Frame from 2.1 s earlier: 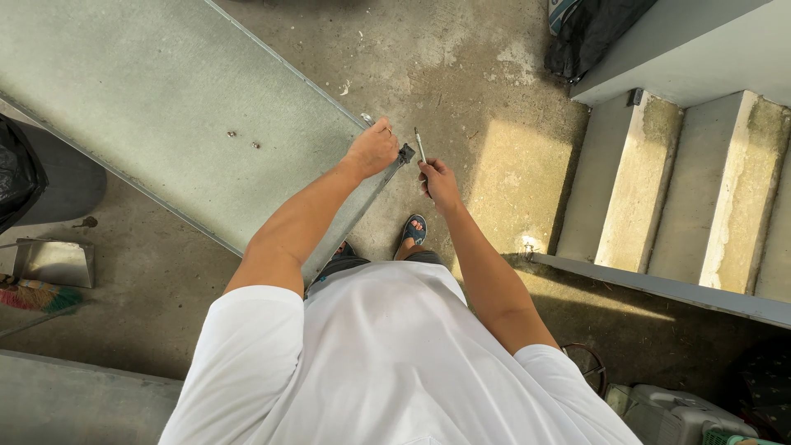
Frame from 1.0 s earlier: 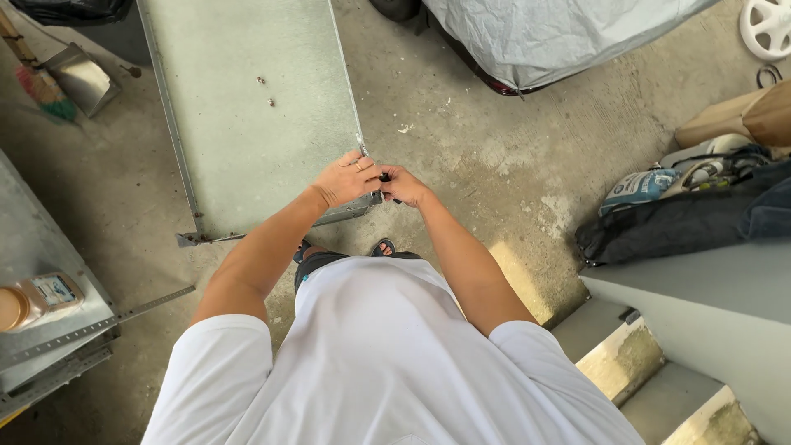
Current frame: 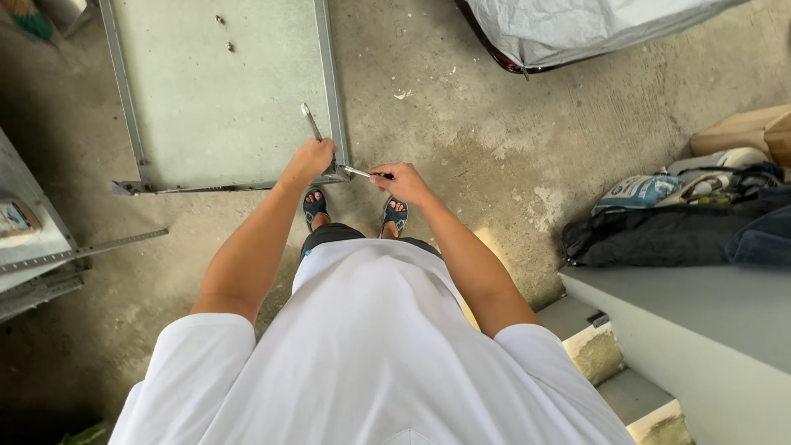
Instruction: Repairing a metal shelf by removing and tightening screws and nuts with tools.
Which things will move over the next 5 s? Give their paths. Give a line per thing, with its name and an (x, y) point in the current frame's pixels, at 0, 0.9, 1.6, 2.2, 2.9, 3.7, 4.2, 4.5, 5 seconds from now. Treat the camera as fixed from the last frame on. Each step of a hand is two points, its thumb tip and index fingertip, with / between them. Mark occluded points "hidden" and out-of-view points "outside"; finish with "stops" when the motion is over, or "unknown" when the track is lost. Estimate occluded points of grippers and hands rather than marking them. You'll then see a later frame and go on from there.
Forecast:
silver adjustable wrench: (315, 130) (328, 130) (331, 134) (338, 134) (317, 142) (320, 136) (316, 139) stops
black-handled screwdriver: (370, 174) (379, 175) (383, 177) (388, 177) (372, 183) (370, 186) stops
left hand: (328, 144)/(333, 149) (342, 147)/(342, 153) (342, 151)/(343, 156) (347, 155)/(347, 161) (334, 163)/(327, 177) (327, 168)/(324, 177) (324, 164)/(323, 176) (332, 155)/(319, 173) (320, 159)/(320, 168)
right hand: (371, 180)/(367, 172) (381, 175)/(378, 173) (385, 175)/(383, 179) (386, 182)/(396, 180) (375, 178)/(375, 183) (365, 186)/(377, 182) (369, 188)/(362, 178) (365, 190)/(364, 193) (360, 191)/(359, 179)

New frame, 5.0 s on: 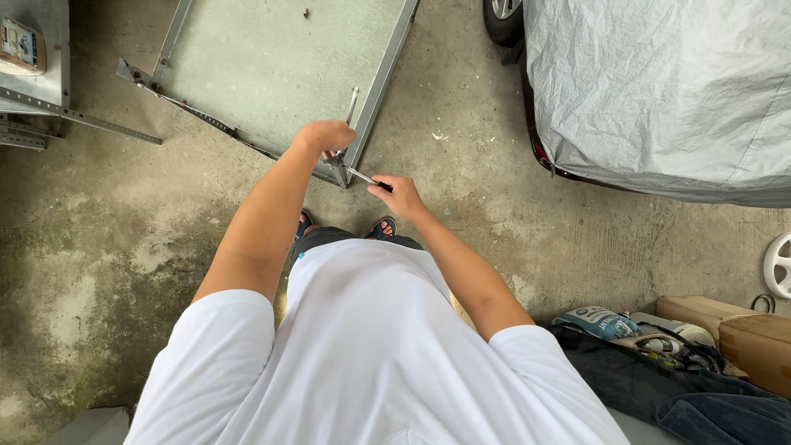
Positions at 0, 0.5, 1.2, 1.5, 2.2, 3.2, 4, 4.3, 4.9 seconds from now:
black-handled screwdriver: (373, 182) (374, 181) (380, 187) (381, 185) (380, 187) (377, 180) (370, 176) (368, 170) (365, 168)
right hand: (368, 184)/(372, 174) (370, 186)/(371, 179) (384, 177)/(378, 195) (387, 173)/(381, 190) (383, 175)/(376, 181) (367, 186)/(368, 176) (347, 172)/(351, 173) (348, 172)/(351, 166) (344, 165)/(342, 165)

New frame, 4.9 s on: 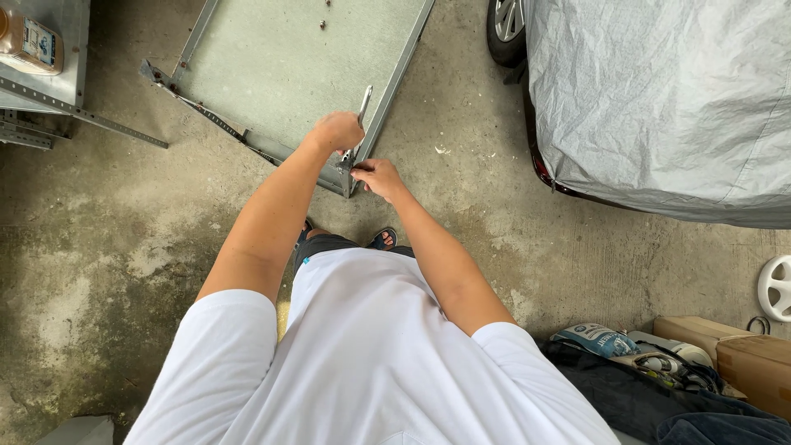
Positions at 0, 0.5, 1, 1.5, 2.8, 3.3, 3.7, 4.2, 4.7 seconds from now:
silver adjustable wrench: (362, 111) (334, 116) (347, 114) (360, 155) (367, 172) (335, 90) (301, 29) (270, 3) (269, 3)
black-handled screwdriver: (373, 174) (400, 182) (389, 202) (381, 217) (384, 219) (406, 136) (369, 88) (340, 64) (368, 71)
small metal screw: hidden (358, 172) (360, 180) (355, 187) (360, 193) (388, 122) (338, 72) (312, 46) (312, 43)
small metal nut: hidden hidden hidden hidden hidden (359, 121) (335, 72) (311, 48) (311, 46)
left hand: (352, 132)/(350, 143) (342, 129)/(345, 135) (352, 126)/(351, 134) (343, 182)/(350, 180) (353, 187)/(345, 182) (354, 123)/(353, 124) (326, 70)/(328, 68) (301, 44)/(309, 43) (301, 46)/(305, 40)
right hand: (353, 171)/(351, 171) (355, 179)/(360, 173) (359, 182)/(359, 182) (357, 184)/(354, 189) (363, 192)/(359, 194) (385, 125)/(389, 119) (339, 79)/(342, 67) (311, 51)/(315, 40) (311, 48)/(313, 35)

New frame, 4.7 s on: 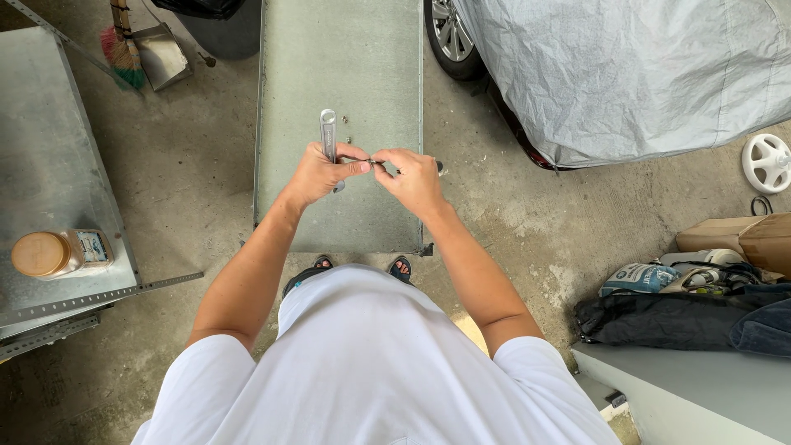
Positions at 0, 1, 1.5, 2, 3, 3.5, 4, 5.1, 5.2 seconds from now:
silver adjustable wrench: (330, 146) (338, 147) (336, 148) (332, 151) (310, 148) (398, 173) (395, 175) (372, 205) (372, 205)
black-handled screwdriver: (433, 166) (432, 157) (434, 154) (425, 162) (425, 197) (422, 183) (447, 198) (430, 214) (428, 215)
small metal screw: (374, 162) (378, 165) (377, 164) (376, 165) (366, 128) stops
small metal nut: (370, 162) (374, 165) (375, 164) (372, 164) (366, 128) stops
left hand: (368, 168)/(366, 161) (373, 169)/(373, 162) (372, 167)/(371, 164) (369, 166)/(369, 165) (336, 160)/(329, 149) (426, 195)/(422, 194) (409, 171)/(417, 175) (386, 198)/(392, 191) (387, 197)/(394, 190)
right hand: (378, 166)/(377, 157) (381, 170)/(382, 162) (379, 170)/(382, 161) (377, 168)/(379, 159) (401, 147)/(406, 170) (449, 143)/(433, 136) (446, 216)/(443, 211) (419, 226)/(418, 221) (418, 228)/(418, 222)

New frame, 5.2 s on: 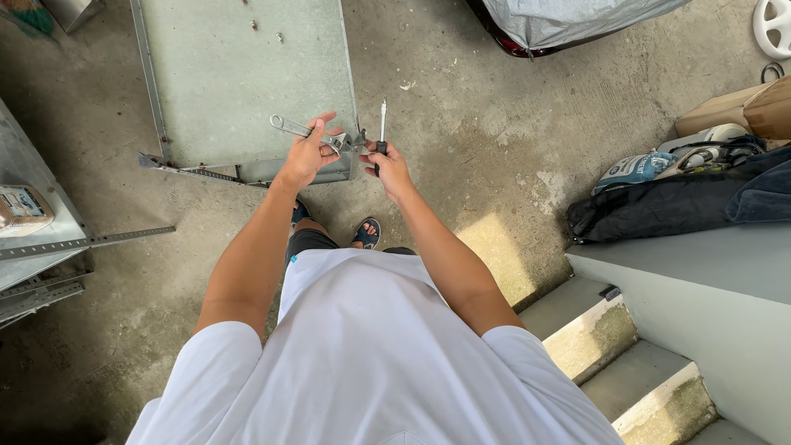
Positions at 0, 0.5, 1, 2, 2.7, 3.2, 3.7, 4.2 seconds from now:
silver adjustable wrench: (308, 132) (318, 125) (339, 114) (349, 103) (350, 113) (340, 126) (337, 132) (342, 146)
black-handled screwdriver: (381, 140) (385, 143) (402, 150) (403, 139) (401, 135) (401, 135) (387, 142) (389, 151)
left hand: (320, 121)/(334, 114) (343, 123)/(357, 121) (359, 111)/(374, 111) (366, 103)/(378, 108) (369, 115)/(379, 113) (360, 129)/(377, 115) (361, 128)/(375, 115) (349, 137)/(357, 136)
right hand: (371, 156)/(371, 149) (373, 157)/(372, 150) (384, 156)/(389, 150) (388, 145)/(391, 138) (385, 140)/(388, 134) (384, 138)/(389, 132) (376, 127)/(372, 132) (368, 131)/(371, 149)

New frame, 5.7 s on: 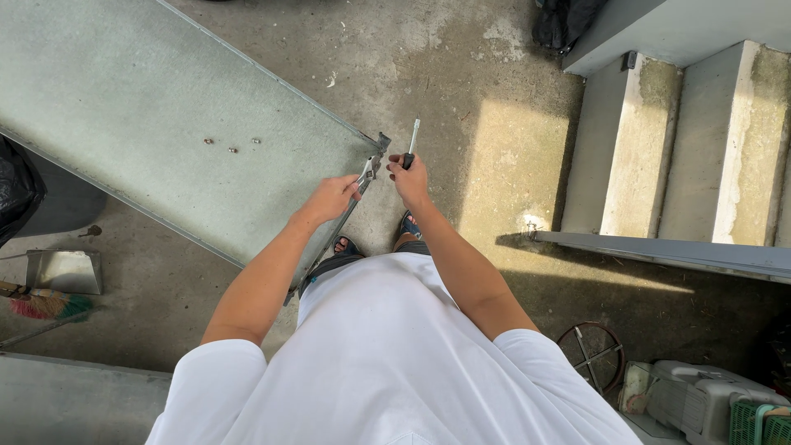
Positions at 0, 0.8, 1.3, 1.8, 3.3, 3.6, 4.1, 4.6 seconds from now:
silver adjustable wrench: (361, 180) (363, 178) (362, 177) (364, 170) (371, 162) (370, 163) (369, 171) (371, 175)
black-handled screwdriver: (410, 152) (404, 157) (400, 153) (411, 160) (403, 147) (414, 168) (417, 176) (417, 178)
left hand: (357, 184)/(361, 187) (365, 179)/(367, 177) (364, 178)/(365, 176) (364, 173)/(362, 167) (365, 176)/(364, 170) (359, 178)/(363, 168) (364, 182)/(362, 182) (367, 186)/(363, 186)
right hand: (389, 163)/(398, 163) (375, 168)/(391, 166) (373, 167)/(388, 166) (386, 165)/(396, 171) (383, 158)/(394, 157) (408, 171)/(419, 179) (413, 181)/(419, 179) (416, 178)/(414, 179)

